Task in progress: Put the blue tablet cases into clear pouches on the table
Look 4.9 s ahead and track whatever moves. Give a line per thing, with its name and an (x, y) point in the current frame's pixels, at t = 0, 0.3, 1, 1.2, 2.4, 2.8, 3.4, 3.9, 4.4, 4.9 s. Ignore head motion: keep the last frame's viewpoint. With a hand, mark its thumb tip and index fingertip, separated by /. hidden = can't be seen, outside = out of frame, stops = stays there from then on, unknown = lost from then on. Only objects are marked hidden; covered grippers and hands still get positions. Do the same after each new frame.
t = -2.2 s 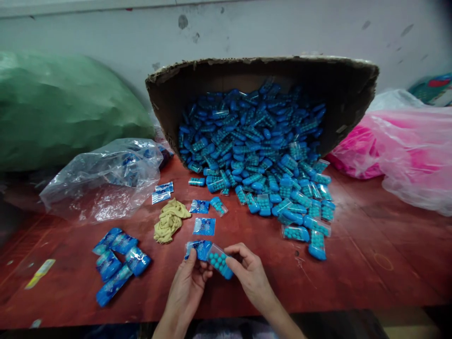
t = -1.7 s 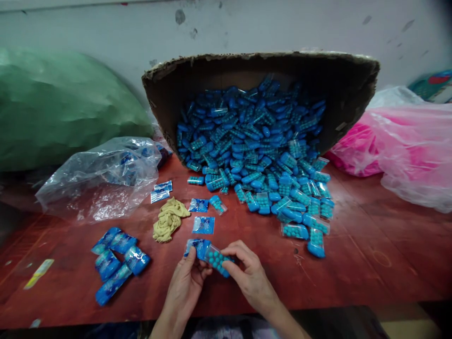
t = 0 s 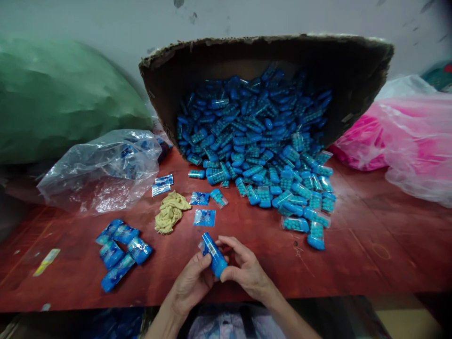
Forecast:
blue tablet case: (215, 258) (215, 257) (214, 251) (212, 252) (154, 234) stops
blue printed pouch: (213, 252) (213, 254) (213, 250) (210, 250) (154, 234) stops
blue printed pouch: (205, 218) (205, 218) (205, 218) (205, 218) (202, 218) (196, 232) (203, 226) (209, 224) (203, 234) (200, 239)
blue tablet case: (219, 198) (219, 198) (219, 198) (219, 198) (219, 198) (219, 198) (219, 198) (219, 198) (216, 194) (233, 215)
crumpled yellow cloth: (171, 212) (171, 212) (171, 212) (171, 212) (171, 212) (171, 212) (171, 212) (174, 202) (171, 209) (171, 209)
left hand: (212, 253)/(218, 247) (216, 257)/(221, 250) (215, 248)/(222, 245) (214, 251)/(220, 244) (178, 256)/(182, 250) (203, 234)/(202, 233) (198, 230)/(195, 224) (180, 206)/(178, 202) (210, 230)/(208, 237) (207, 236)/(207, 234)
right hand: (219, 278)/(219, 240) (219, 272)/(217, 244) (224, 253)/(220, 236) (221, 261)/(219, 234) (209, 223)/(208, 217) (209, 231)/(207, 234) (211, 225)/(208, 226) (216, 224)/(214, 226) (214, 203)/(216, 193) (230, 210)/(231, 205)

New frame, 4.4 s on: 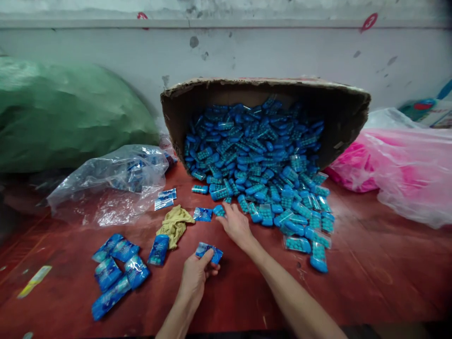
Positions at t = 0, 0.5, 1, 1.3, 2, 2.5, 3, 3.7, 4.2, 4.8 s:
blue printed pouch: (209, 252) (206, 258) (209, 256) (207, 258) (206, 259) (204, 259) (201, 257) (211, 259) (212, 261) (223, 270)
blue tablet case: (220, 211) (236, 232) (237, 248) (236, 253) (228, 262) (226, 265) (222, 266) (217, 265) (213, 264) (222, 272)
left hand: (215, 248)/(212, 256) (211, 255)/(211, 253) (209, 255)/(208, 258) (206, 253)/(204, 258) (203, 253)/(203, 259) (201, 252)/(202, 257) (200, 253)/(199, 253) (210, 258)/(211, 259) (215, 260)/(216, 260) (223, 273)/(230, 269)
right hand: (219, 220)/(220, 209) (234, 228)/(235, 223) (240, 246)/(244, 240) (240, 253)/(241, 246) (232, 269)/(233, 259) (230, 274)/(230, 265) (229, 277)/(227, 270) (224, 279)/(222, 268) (225, 278)/(222, 267) (227, 290)/(222, 258)

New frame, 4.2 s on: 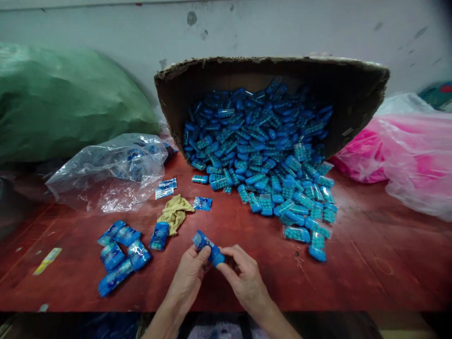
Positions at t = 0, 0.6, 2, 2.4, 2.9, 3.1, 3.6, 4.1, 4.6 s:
blue printed pouch: (207, 247) (217, 256) hidden hidden hidden hidden hidden hidden hidden
blue tablet case: (210, 250) (219, 257) hidden hidden hidden hidden hidden hidden hidden
blue printed pouch: (203, 203) (203, 203) (203, 203) (201, 221) (204, 232) (205, 231) (204, 234) (208, 239) (214, 244)
left hand: (211, 246)/(212, 246) (219, 258)/(226, 255) unknown
right hand: (221, 263)/(218, 253) (222, 275)/(218, 245) (169, 223)/(168, 220) (205, 217)/(205, 213) (203, 222)/(201, 211) (203, 220)/(200, 210) (212, 233)/(212, 233) (217, 238)/(217, 233) (303, 239)/(307, 232)

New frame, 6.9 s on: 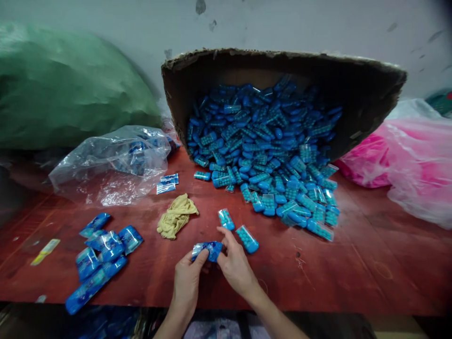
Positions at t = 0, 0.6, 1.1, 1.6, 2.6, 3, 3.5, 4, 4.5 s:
blue printed pouch: (207, 251) (205, 248) (205, 248) (203, 248) (201, 242) (202, 243) (211, 248) (212, 250) (208, 252)
blue tablet case: (247, 239) (236, 241) (227, 251) (224, 252) (210, 259) (210, 257) (214, 251) (215, 253) (210, 253)
left hand: (209, 248)/(209, 253) (202, 247)/(203, 252) (205, 246)/(206, 251) (203, 246)/(204, 251) (205, 245)/(206, 248) (205, 245)/(212, 241) (211, 250)/(217, 243) stops
right hand: (216, 250)/(214, 229) (238, 242)/(236, 231) (225, 255)/(222, 242) (225, 256)/(219, 244) (216, 269)/(209, 251) (222, 264)/(218, 237) (226, 259)/(221, 235) (226, 260)/(221, 236) (220, 256)/(218, 236)

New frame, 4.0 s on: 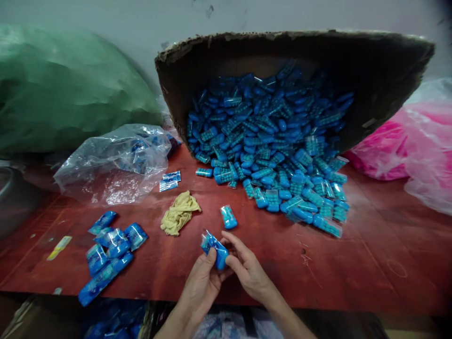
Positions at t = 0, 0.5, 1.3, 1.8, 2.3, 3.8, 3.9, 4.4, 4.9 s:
blue printed pouch: (213, 248) (209, 249) (203, 250) (202, 245) (205, 248) (208, 247) (208, 250) (208, 251) (208, 255)
blue tablet case: (215, 250) (211, 251) (204, 251) (203, 247) (205, 250) (208, 249) (208, 251) (208, 254) (209, 257)
left hand: (216, 247)/(223, 243) (213, 246)/(220, 242) (206, 245)/(212, 244) (206, 244)/(217, 247) (195, 242)/(208, 254) (209, 249)/(213, 250) (209, 248)/(213, 248) (206, 244)/(210, 250) (205, 245)/(207, 247)
right hand: (228, 257)/(222, 234) (221, 253)/(220, 233) (215, 255)/(211, 236) (214, 249)/(209, 238) (215, 248)/(214, 242) (216, 253)/(215, 242) (216, 254)/(215, 242) (212, 261)/(216, 245) (211, 263)/(214, 252)

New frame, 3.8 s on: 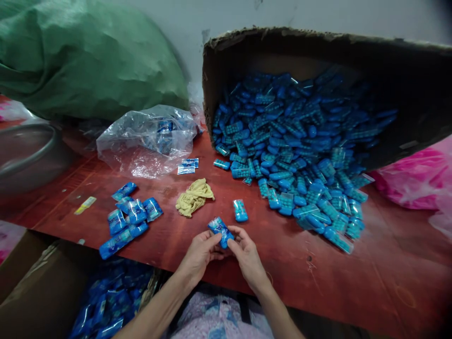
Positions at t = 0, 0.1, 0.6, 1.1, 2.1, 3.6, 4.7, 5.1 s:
left hand: (222, 233)/(225, 236) (223, 233)/(225, 234) (220, 229)/(221, 236) (218, 229)/(218, 232) (222, 237)/(223, 239) (224, 238)/(232, 250) (152, 216)/(144, 205) (186, 210)/(182, 199)
right hand: (228, 239)/(228, 229) (228, 240)/(228, 230) (224, 245)/(228, 232) (222, 247)/(225, 239) (226, 253)/(231, 231) (237, 239)/(230, 233) (184, 206)/(186, 187) (191, 193)/(187, 191)

